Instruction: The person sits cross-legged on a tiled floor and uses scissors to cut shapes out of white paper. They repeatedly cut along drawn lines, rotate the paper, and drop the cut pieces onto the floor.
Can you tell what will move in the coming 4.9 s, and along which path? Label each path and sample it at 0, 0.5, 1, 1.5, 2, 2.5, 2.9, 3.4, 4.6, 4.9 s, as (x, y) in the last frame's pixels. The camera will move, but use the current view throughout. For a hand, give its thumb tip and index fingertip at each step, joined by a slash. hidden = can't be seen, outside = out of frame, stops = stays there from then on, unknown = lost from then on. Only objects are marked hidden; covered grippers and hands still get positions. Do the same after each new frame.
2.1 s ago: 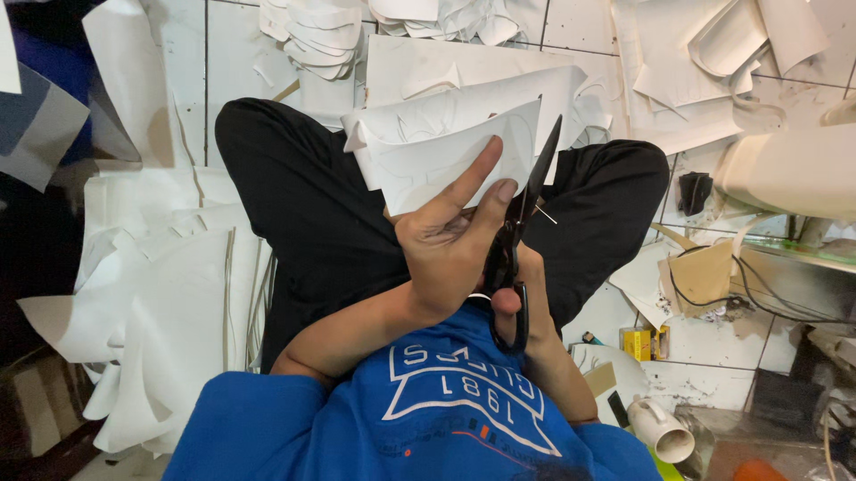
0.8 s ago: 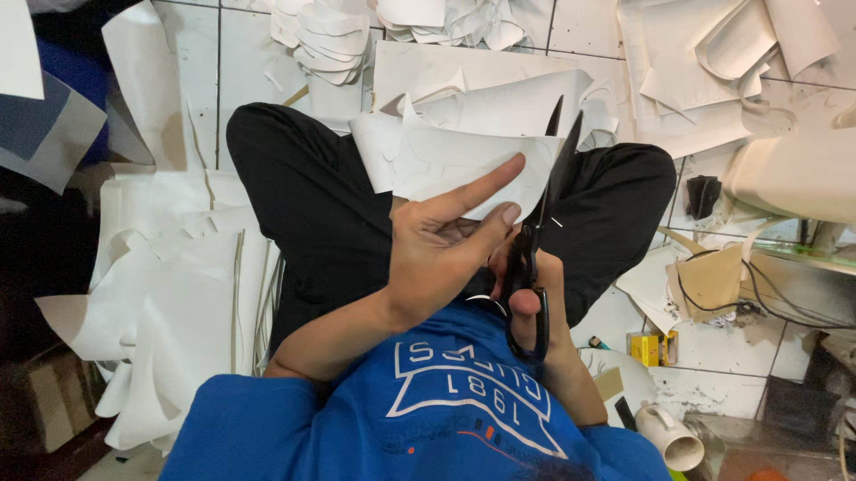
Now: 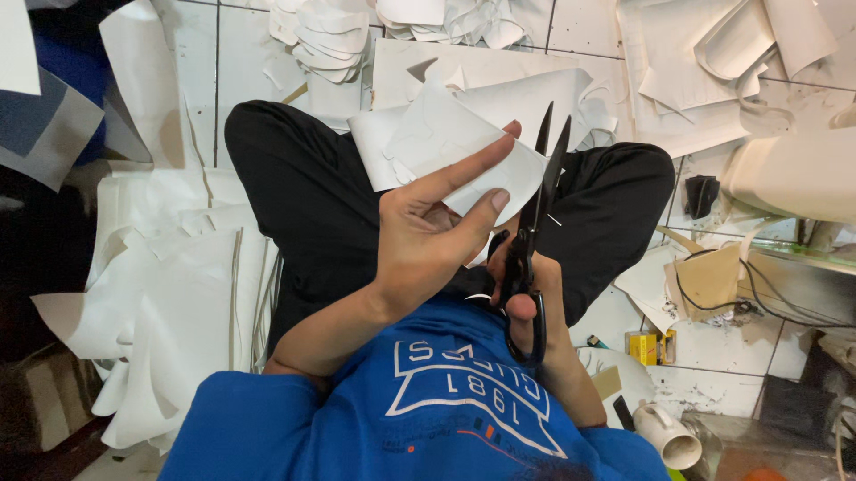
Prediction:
black scissors: (528, 234) (524, 238) (521, 248) (524, 252) (526, 254) (536, 244) (535, 238) (612, 197) (629, 211) (636, 212)
small white paper piece with drawn outline: (468, 154) (463, 140) (464, 129) (493, 167) (493, 167) (507, 192) (505, 189) (513, 235) (550, 217) (554, 211)
long white paper sheet: (506, 102) (506, 102) (506, 102) (506, 102) (506, 102) (506, 102) (506, 102) (506, 102) (530, 126) (526, 108)
left hand: (503, 195)/(508, 142) (507, 176)/(505, 108) (493, 183)/(513, 111) (515, 207)/(510, 117) (516, 206)/(509, 114) (527, 223)/(529, 140) (525, 220)/(530, 133) (517, 246)/(539, 160) (454, 89)/(476, 32) (465, 33)/(475, 23)
right hand: (533, 315)/(503, 286) (523, 319)/(503, 297) (516, 328)/(506, 309) (534, 337)/(500, 301) (517, 327)/(507, 306) (538, 319)/(503, 292) (528, 301)/(517, 291) (550, 240)/(562, 216) (582, 207)/(594, 217) (587, 205)/(592, 213)

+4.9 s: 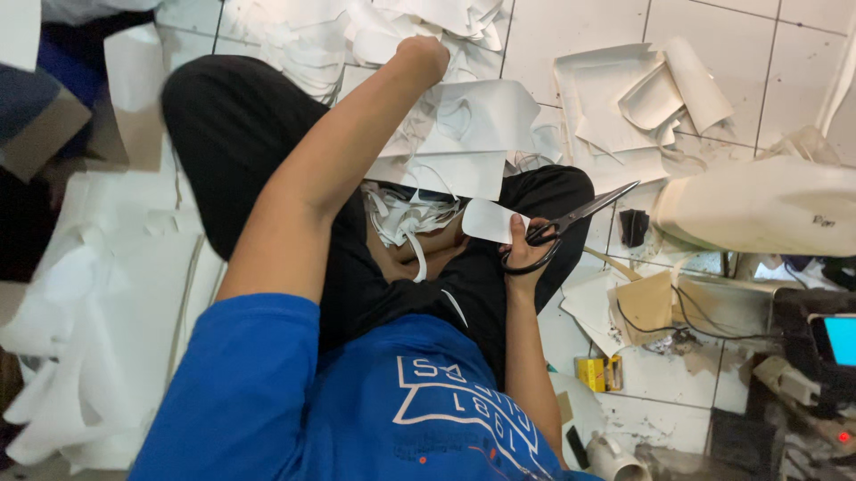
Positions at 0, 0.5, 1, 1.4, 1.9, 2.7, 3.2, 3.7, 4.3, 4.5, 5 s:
black scissors: (562, 223) (575, 207) (529, 175) (469, 220) (450, 209) (457, 215) (448, 201) (449, 202) (449, 214) (450, 216) (453, 220)
small white paper piece with drawn outline: (492, 222) (494, 194) (421, 98) (396, 63) (405, 92) (408, 86) (409, 77) (428, 84) (452, 84) (456, 86) (460, 103)
long white paper sheet: (457, 120) (323, 81) stops
left hand: (423, 74)/(433, 68) (397, 109)/(408, 64) (429, 137)/(424, 104) (421, 111)/(396, 72) (428, 134)/(393, 89) (427, 131)/(395, 87) (429, 133)/(405, 81) (431, 143)/(421, 79) (429, 136)/(426, 64) (427, 141)/(428, 65) (426, 150)/(435, 64)
right hand: (519, 216)/(526, 225) (528, 198)/(534, 203) (504, 192)/(490, 170) (438, 253)/(452, 230) (427, 257)/(425, 214) (429, 269)/(423, 227) (425, 255)/(428, 255) (433, 258)/(427, 252) (430, 271)/(427, 267) (430, 272)/(431, 278) (438, 279)/(426, 271)

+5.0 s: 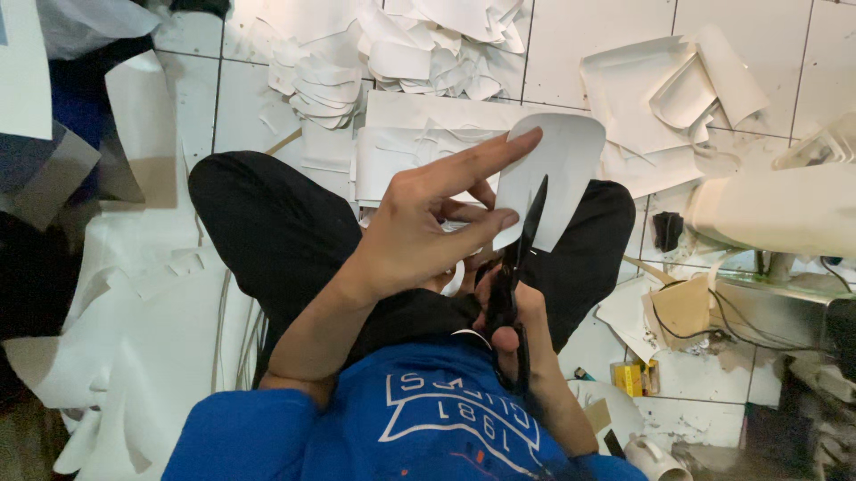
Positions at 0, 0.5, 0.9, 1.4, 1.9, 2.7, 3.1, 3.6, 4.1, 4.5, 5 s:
black scissors: (515, 270) (517, 270) (515, 272) (521, 272) (516, 271) (524, 260) (522, 260) (529, 260) (532, 261) (525, 260) (532, 262)
small white paper piece with drawn outline: (550, 176) (550, 185) (549, 200) (548, 204) (542, 218) (545, 208) (547, 202) (547, 205) (548, 205) (539, 200) (546, 211)
left hand: (507, 222)/(523, 139) (508, 225)/(527, 145) (512, 227)/(536, 148) (516, 233)/(534, 151) (513, 208)/(518, 189) (514, 207)/(488, 193) (522, 214)/(505, 194) (517, 209)/(510, 205) (522, 218)/(513, 215) (516, 198)/(505, 196) (520, 209)/(509, 209)
right hand: (516, 345)/(483, 316) (508, 339)/(496, 325) (521, 344)/(484, 328) (511, 330)/(495, 316) (540, 335)/(478, 288) (537, 333)/(491, 283) (549, 334)/(500, 317) (559, 335)/(504, 307) (552, 334)/(506, 321) (551, 337)/(504, 329) (557, 339)/(502, 305)

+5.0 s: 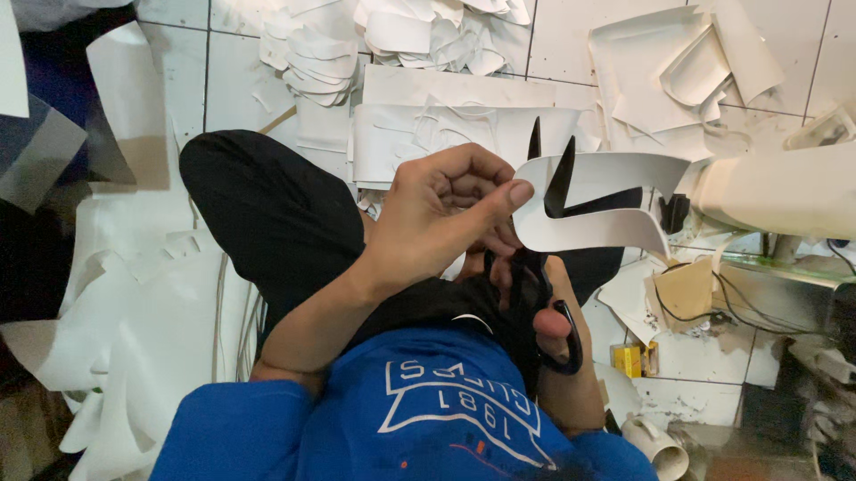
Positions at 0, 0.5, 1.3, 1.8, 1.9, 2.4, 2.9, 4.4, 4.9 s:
black scissors: (538, 247) (541, 248) (533, 250) (532, 256) (530, 255) (530, 253) (511, 259) (525, 255) (540, 246)
small white paper piece with drawn outline: (555, 194) (556, 190) (557, 165) (554, 169) (554, 169) (562, 166) (530, 174) (554, 176) (562, 199)
left hand: (527, 192)/(514, 191) (528, 201)/(516, 204) (517, 190)/(545, 125) (522, 210)/(537, 134) (524, 211)/(539, 133) (530, 206)/(539, 131) (522, 120)/(505, 14) (525, 202)/(521, 146) (534, 222)/(540, 170)
right hand: (565, 330)/(506, 291) (561, 327)/(504, 295) (581, 329)/(506, 312) (564, 338)/(510, 310) (561, 336)/(508, 309) (545, 332)/(506, 312) (533, 336)/(498, 319) (520, 317)/(496, 300) (536, 322)/(497, 243)

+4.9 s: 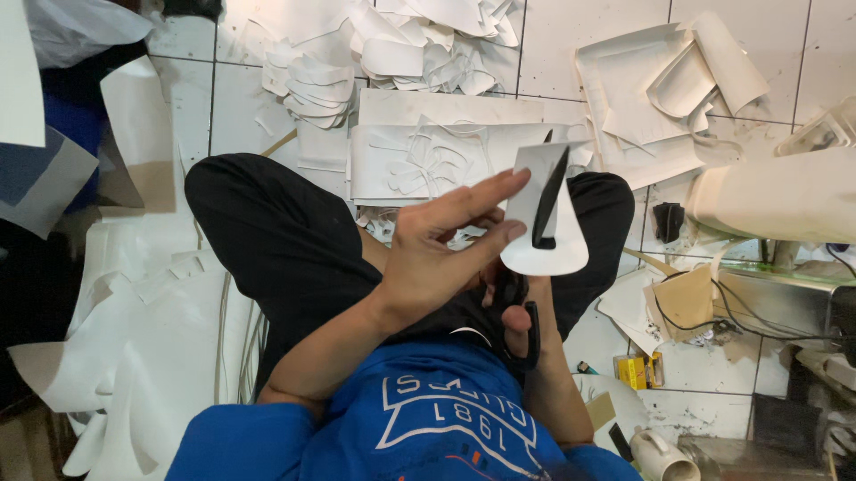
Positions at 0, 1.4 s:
small white paper piece with drawn outline: (542, 207) (473, 220)
left hand: (516, 230)/(518, 180) (452, 211)/(487, 174)
right hand: (524, 327)/(489, 253) (541, 317)/(524, 310)

